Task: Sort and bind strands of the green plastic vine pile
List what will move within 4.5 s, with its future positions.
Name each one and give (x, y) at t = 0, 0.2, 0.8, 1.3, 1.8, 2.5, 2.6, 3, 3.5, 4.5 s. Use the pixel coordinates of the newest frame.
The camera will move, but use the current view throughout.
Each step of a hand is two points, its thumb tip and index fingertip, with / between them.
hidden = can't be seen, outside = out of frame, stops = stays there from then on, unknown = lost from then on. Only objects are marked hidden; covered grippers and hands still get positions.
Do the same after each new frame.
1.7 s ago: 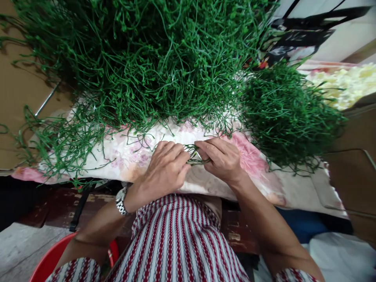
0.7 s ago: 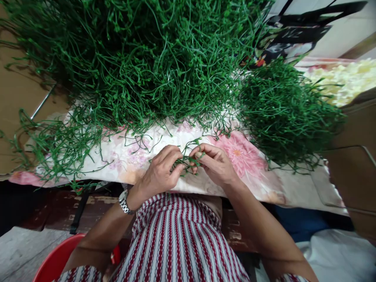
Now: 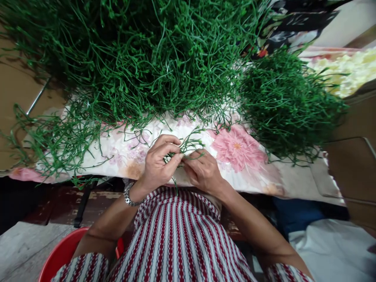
small bunch of green plastic vine strands: (181, 152) (182, 154) (183, 166) (186, 164) (186, 169) (180, 158) (180, 160) (182, 160) (181, 160) (177, 161)
left hand: (181, 153)/(181, 156) (181, 153)/(182, 156) (185, 156)/(187, 162) (182, 159)/(185, 165) (189, 165)/(187, 175) (188, 145)/(190, 145) (188, 145)/(192, 145) (184, 156)/(185, 154) (180, 155)/(180, 156) (178, 159)/(181, 161)
right hand: (185, 161)/(182, 162) (182, 165)/(181, 167) (187, 158)/(184, 150) (196, 160)/(194, 162) (195, 169)/(207, 173) (188, 158)/(192, 149) (182, 160)/(185, 152) (184, 160)/(185, 157) (190, 156)/(186, 155) (193, 158)/(187, 162)

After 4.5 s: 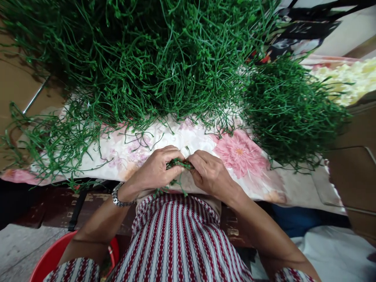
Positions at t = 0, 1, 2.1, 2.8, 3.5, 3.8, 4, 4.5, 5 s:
small bunch of green plastic vine strands: (180, 166) (182, 181) (183, 174) (182, 202) (159, 160) (173, 166) (185, 160) (210, 156) (201, 163)
small clump of green plastic vine pieces: hidden hidden hidden (198, 204) (205, 167) outside hidden hidden hidden
left hand: (181, 164)/(184, 167) (187, 181)/(189, 182) (178, 170)/(184, 174) (171, 192)/(169, 209) (155, 151)/(154, 147) (173, 157)/(171, 153) (184, 151)/(184, 143) (213, 160)/(217, 140) (199, 156)/(199, 153)
right hand: (197, 164)/(190, 168) (192, 180)/(192, 184) (187, 172)/(188, 172) (201, 201)/(208, 210) (212, 166)/(207, 167) outside/(373, 76) (332, 86)/(357, 63) (215, 156)/(211, 156) (214, 157)/(209, 146)

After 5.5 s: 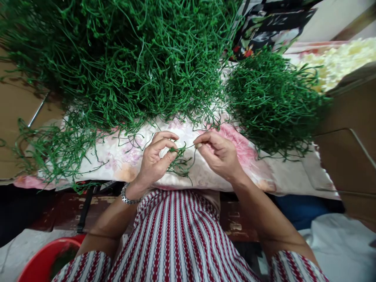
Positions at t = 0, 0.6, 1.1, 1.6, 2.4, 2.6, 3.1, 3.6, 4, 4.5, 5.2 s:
small bunch of green plastic vine strands: (179, 160) (174, 160) (178, 162) (174, 161) (169, 156) (163, 154) (161, 156) (169, 153) (176, 153) (180, 168) (176, 161)
left hand: (177, 151)/(178, 151) (174, 148)/(173, 146) (171, 153)/(172, 145) (168, 148)/(167, 145) (165, 153)/(166, 154) (163, 152)/(160, 152) (166, 156)/(164, 159) (172, 161)/(170, 161) (172, 165)/(174, 168) (175, 173)/(177, 177) (179, 174)/(172, 185)
right hand: (199, 144)/(195, 143) (241, 123)/(235, 115) (189, 144)/(185, 143) (186, 143)/(185, 146) (187, 161)/(186, 162) (179, 177)/(170, 175) (170, 166)/(162, 157) (176, 166)/(174, 159) (177, 167)/(176, 165) (185, 170)/(182, 172) (175, 172)/(178, 177)

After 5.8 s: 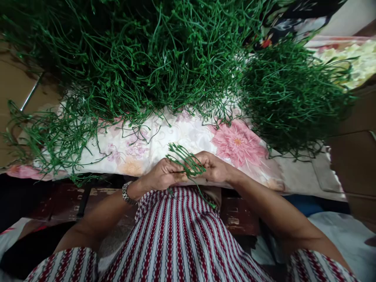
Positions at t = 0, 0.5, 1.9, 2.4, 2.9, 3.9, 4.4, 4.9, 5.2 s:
small bunch of green plastic vine strands: (187, 163) (187, 171) (185, 154) (181, 157) (191, 154) (188, 158) (186, 164) (190, 178) (198, 189)
left hand: (191, 178)/(178, 185) (191, 191)/(185, 193) (184, 165)/(187, 169) (186, 167)/(180, 175) (190, 169)/(187, 176) (182, 158)/(183, 160) (177, 163)/(181, 167) (179, 177)/(176, 187) (180, 188)/(181, 197)
right hand: (192, 174)/(196, 176) (193, 180)/(196, 182) (191, 166)/(190, 167) (185, 171)/(187, 178) (199, 157)/(192, 135) (185, 167)/(180, 147) (187, 165)/(185, 164) (188, 178)/(194, 185) (198, 192)/(205, 196)

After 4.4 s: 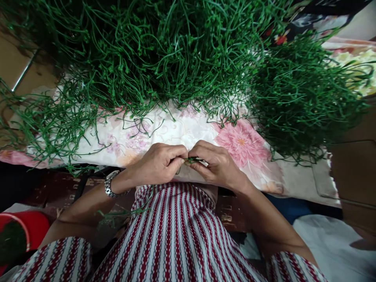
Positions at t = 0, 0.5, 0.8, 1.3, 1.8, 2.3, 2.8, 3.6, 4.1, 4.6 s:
small bunch of green plastic vine strands: (189, 161) (193, 175) (201, 188) (191, 156) (188, 160) (188, 164) (194, 187) (201, 144) (190, 146) (194, 148)
left hand: (180, 159)/(184, 164) (181, 174)/(177, 184) (182, 186)/(182, 194) (189, 147)/(189, 150) (182, 158)/(180, 158) (178, 159)/(175, 167) (180, 176)/(169, 188) (187, 138)/(183, 144) (185, 138)/(182, 143) (183, 134)/(180, 138)
right hand: (190, 162)/(188, 161) (190, 176)/(196, 183) (201, 191)/(207, 195) (181, 159)/(188, 160) (182, 163)/(186, 163) (185, 165)/(188, 166) (191, 184)/(202, 189) (209, 142)/(204, 146) (184, 146)/(183, 144) (187, 147)/(185, 149)

